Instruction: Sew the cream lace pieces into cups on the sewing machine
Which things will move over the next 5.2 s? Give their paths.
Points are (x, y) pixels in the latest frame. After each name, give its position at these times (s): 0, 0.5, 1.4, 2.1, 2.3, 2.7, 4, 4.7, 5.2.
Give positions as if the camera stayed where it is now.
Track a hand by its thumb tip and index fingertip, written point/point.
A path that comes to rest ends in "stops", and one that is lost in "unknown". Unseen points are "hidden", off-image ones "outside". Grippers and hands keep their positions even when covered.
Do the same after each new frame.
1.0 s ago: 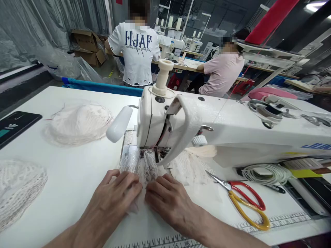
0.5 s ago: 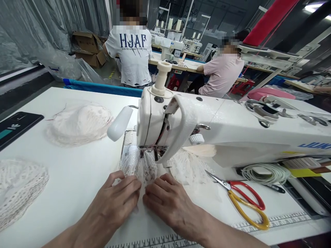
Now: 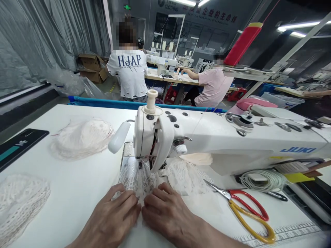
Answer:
cream lace cup piece: (139, 180) (136, 166) (134, 160) (132, 161) (132, 160) (131, 155) outside hidden outside
left hand: (142, 208)/(139, 210) (144, 182)/(145, 178) (140, 175)/(144, 170) (134, 178)/(140, 179) (133, 177)/(140, 177) (134, 171)/(134, 176) outside unknown
right hand: (144, 214)/(149, 216) (138, 202)/(144, 173) (141, 185)/(144, 166) (141, 197)/(145, 183) (143, 194)/(144, 178) (144, 191)/(144, 171) outside unknown

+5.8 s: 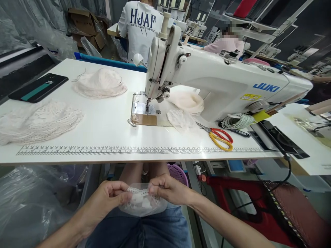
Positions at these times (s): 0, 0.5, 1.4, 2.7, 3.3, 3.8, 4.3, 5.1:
cream lace cup piece: (141, 201) (137, 203) (141, 196) (142, 200) (145, 197) (145, 198) (144, 193) (143, 192)
left hand: (136, 194)/(135, 197) (129, 186)/(133, 201) (136, 198)/(140, 188) (139, 194)/(134, 200) (141, 190)/(135, 198) (144, 194)/(134, 200) (145, 186)/(140, 191) (138, 202)/(138, 194)
right hand: (148, 192)/(152, 203) (143, 200)/(146, 203) (147, 194)/(150, 198) (151, 192)/(152, 199) (152, 199)/(152, 199) (157, 200)/(153, 200) (150, 208)/(153, 199) (151, 189)/(154, 191)

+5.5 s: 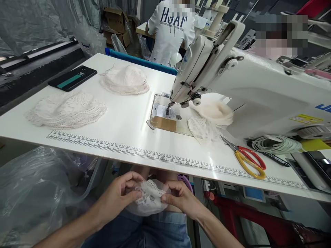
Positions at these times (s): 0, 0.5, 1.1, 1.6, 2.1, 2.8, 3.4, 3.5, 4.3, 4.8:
cream lace cup piece: (149, 198) (150, 197) (150, 196) (150, 196) (149, 198) (148, 207) (151, 203) (152, 201) (156, 129) (160, 123)
left hand: (145, 190)/(145, 183) (144, 189)/(142, 187) (145, 190)/(142, 191) (141, 193)/(139, 201) (139, 192)/(135, 199) (146, 200)/(151, 189) (154, 202)/(150, 205) (155, 196)/(151, 200) (167, 117)/(161, 120) (165, 111)/(163, 110)
right hand: (160, 197)/(164, 201) (158, 196)/(162, 200) (158, 196)/(161, 201) (158, 194)/(160, 199) (158, 197)/(161, 202) (150, 224)/(149, 205) (152, 203)/(159, 199) (151, 198)/(159, 196) (180, 124)/(174, 125) (176, 123)/(171, 124)

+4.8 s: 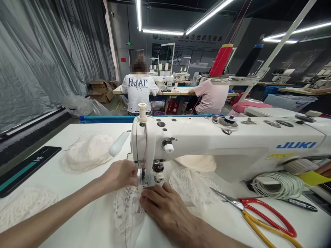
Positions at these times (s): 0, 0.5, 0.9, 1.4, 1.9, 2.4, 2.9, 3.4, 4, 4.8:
cream lace cup piece: (128, 207) (133, 202) (135, 189) (134, 179) (135, 177) (131, 180) (132, 179) (132, 180) (132, 179) (130, 182)
left hand: (136, 180)/(133, 179) (131, 188)/(138, 194) (130, 181)/(134, 185) (135, 190)/(141, 200) (135, 194)/(141, 197) (127, 203)/(135, 198) (127, 202)/(132, 208) (125, 195)/(132, 199) (129, 200)/(136, 203) (127, 210)/(133, 209)
right hand: (148, 202)/(142, 204) (137, 221)/(139, 201) (138, 215)/(141, 190) (142, 210)/(143, 197) (142, 208)/(143, 194) (143, 207)/(143, 195) (146, 205)/(144, 196) (145, 205)/(144, 196) (148, 204)/(141, 196) (142, 211)/(136, 197)

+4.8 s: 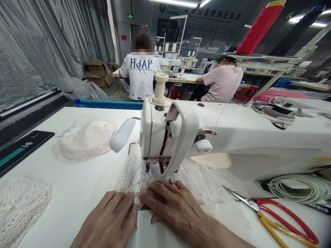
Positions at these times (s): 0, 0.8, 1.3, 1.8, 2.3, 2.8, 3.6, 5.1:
cream lace cup piece: (134, 178) (134, 177) (138, 172) (138, 171) (137, 174) (133, 182) (133, 182) (122, 197)
left hand: (131, 211)/(138, 207) (140, 205)/(141, 211) (147, 200)/(150, 192) (147, 200)/(146, 199) (141, 208)/(137, 215) (132, 210)/(142, 211) (133, 207)/(141, 206) outside/(123, 232)
right hand: (149, 213)/(141, 194) (147, 214)/(144, 198) (155, 204)/(153, 195) (153, 207)/(150, 189) (155, 201)/(153, 191) (150, 218)/(146, 202) (145, 230)/(146, 207) (144, 231)/(146, 210)

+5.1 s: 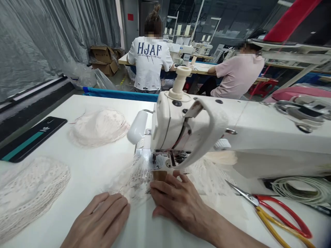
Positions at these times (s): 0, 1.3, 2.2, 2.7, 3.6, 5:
cream lace cup piece: (132, 182) (136, 180) (140, 179) (136, 181) (144, 173) (149, 169)
left hand: (117, 222)/(133, 210) (128, 199)/(136, 199) (134, 198)/(140, 196) (129, 212)/(139, 209) (144, 189)/(150, 197) unknown
right hand: (152, 211)/(153, 195) (145, 208)/(146, 191) (160, 190)/(156, 200) (163, 192)/(152, 197) (164, 198)/(153, 196) (160, 180)/(158, 168)

